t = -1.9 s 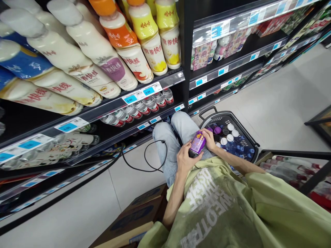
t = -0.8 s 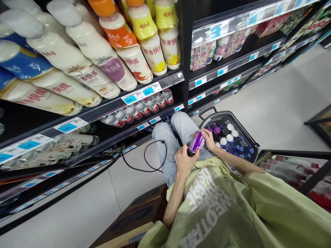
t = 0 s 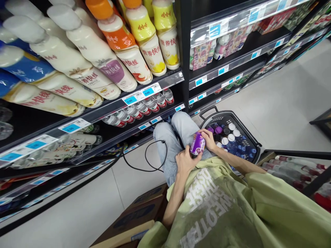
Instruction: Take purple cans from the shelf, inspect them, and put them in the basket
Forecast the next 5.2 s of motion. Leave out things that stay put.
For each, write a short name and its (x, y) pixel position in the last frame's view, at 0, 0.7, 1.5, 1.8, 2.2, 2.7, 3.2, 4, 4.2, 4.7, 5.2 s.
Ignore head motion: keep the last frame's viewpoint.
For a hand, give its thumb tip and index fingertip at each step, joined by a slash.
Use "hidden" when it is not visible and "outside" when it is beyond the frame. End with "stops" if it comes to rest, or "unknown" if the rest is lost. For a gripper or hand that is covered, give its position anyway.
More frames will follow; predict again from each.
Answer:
purple can: (197, 144) (196, 142) (223, 124) (226, 121) (225, 124) (223, 122) (224, 121) (220, 122) stops
left hand: (198, 152)/(191, 150) (190, 143)/(190, 158) (196, 144)/(196, 149) (196, 144)/(196, 150) (194, 145)/(194, 152) (195, 145)/(194, 151) (194, 144)/(191, 151) (192, 146)/(193, 149) (191, 145)/(192, 150) (191, 144)/(193, 148) (193, 144)/(195, 148)
right hand: (200, 132)/(197, 134) (201, 132)/(195, 130) (224, 125)/(227, 123) (225, 124)/(226, 119) (223, 124)/(223, 120) (222, 123)/(222, 120) (221, 120)/(223, 117) (209, 143)/(203, 144) (206, 141)/(202, 144) (200, 146)/(197, 148) (200, 145)/(196, 147)

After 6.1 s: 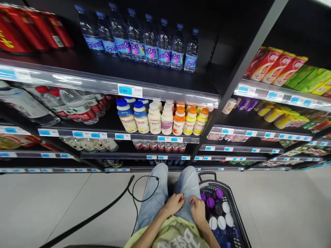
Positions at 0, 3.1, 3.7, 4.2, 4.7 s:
red snack cup with yellow lid: (265, 64) (248, 168) (184, 194) (184, 193) (186, 195)
left hand: (184, 199)/(183, 203) (186, 197)/(185, 201) (187, 209)/(184, 198) (188, 211)/(184, 201) (189, 212)/(185, 206)
right hand: (195, 204)/(189, 204) (258, 167)/(259, 154) (194, 182)/(190, 180) stops

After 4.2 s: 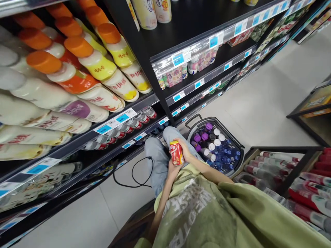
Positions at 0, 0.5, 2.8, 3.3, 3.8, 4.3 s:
right hand: (178, 140)/(174, 141) (181, 139)/(177, 141) (184, 136)/(180, 140) (185, 136)/(178, 140) (184, 136)/(178, 138) (184, 137)/(180, 136)

